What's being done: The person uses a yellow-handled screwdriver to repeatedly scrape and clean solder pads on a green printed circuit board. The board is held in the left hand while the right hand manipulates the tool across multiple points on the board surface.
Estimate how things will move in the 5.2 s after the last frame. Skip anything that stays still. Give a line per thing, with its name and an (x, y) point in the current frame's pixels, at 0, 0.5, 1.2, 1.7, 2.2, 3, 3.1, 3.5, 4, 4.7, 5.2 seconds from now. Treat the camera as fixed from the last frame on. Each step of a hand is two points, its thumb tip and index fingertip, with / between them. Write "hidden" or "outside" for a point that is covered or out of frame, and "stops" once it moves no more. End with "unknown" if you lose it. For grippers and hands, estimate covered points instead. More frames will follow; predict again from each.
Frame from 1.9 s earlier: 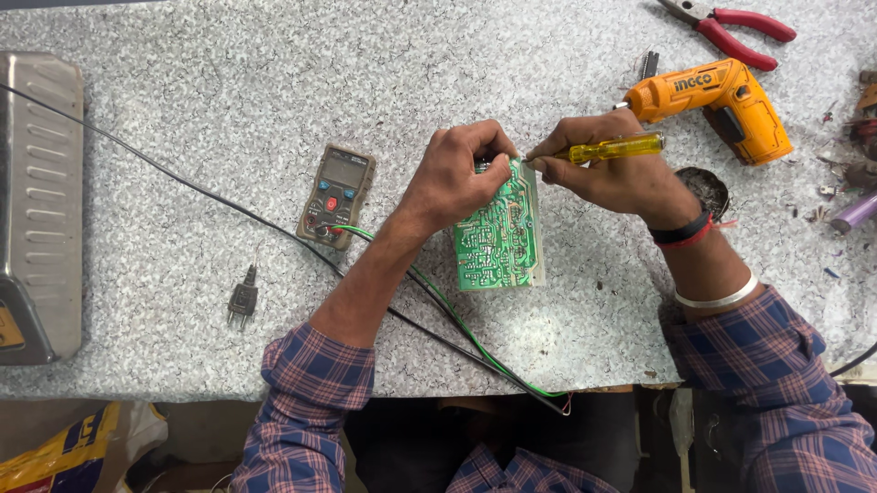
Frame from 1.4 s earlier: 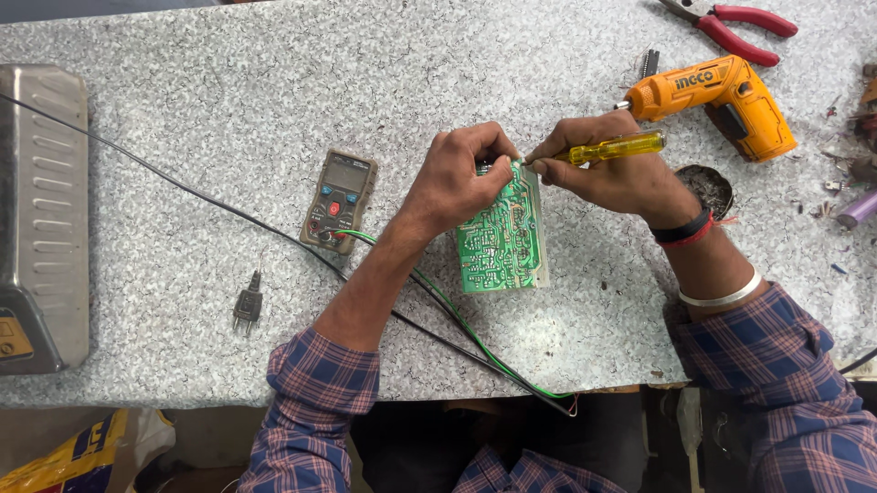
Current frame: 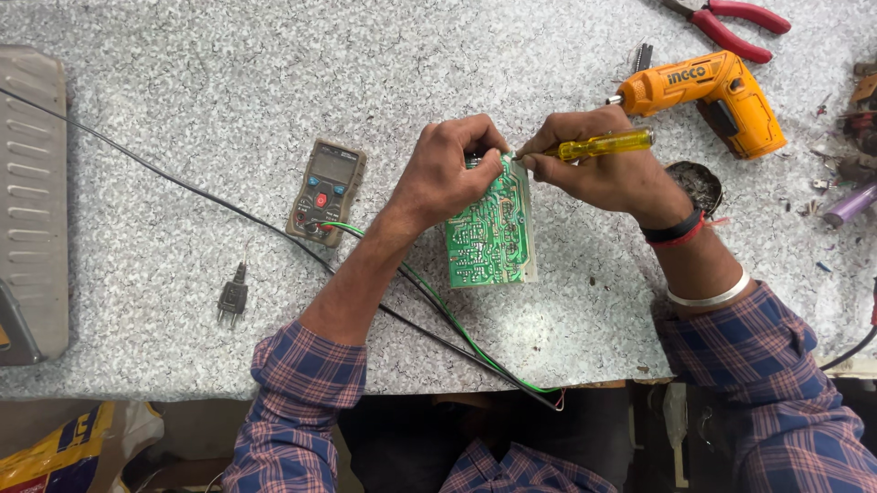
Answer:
right hand: (527, 165)/(526, 157) (523, 165)/(522, 155) (528, 175)/(524, 162) (529, 181)/(526, 168) stops

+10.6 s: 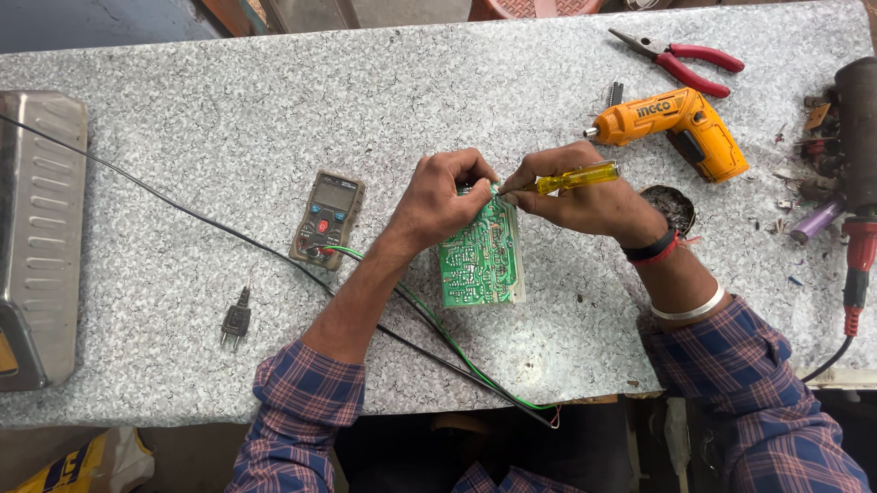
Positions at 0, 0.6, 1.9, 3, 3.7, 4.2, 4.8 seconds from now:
yellow-handled screwdriver: (559, 182) (558, 184) (564, 180) (573, 166) (567, 172) (566, 171) (558, 182)
green printed circuit board: (480, 246) (479, 247) (480, 245) (504, 230) (499, 234) (499, 232) (481, 253)
left hand: (484, 185)/(489, 182) (484, 185)/(487, 178) (488, 181)/(496, 179) (506, 198)/(496, 127) (497, 164)/(491, 158) (485, 156)/(479, 149) (500, 180)/(503, 175)
right hand: (512, 206)/(509, 194) (510, 205)/(507, 192) (515, 200)/(514, 192) (522, 179)/(523, 170) (515, 184)/(518, 176) (515, 183)/(516, 176) (509, 202)/(512, 192)

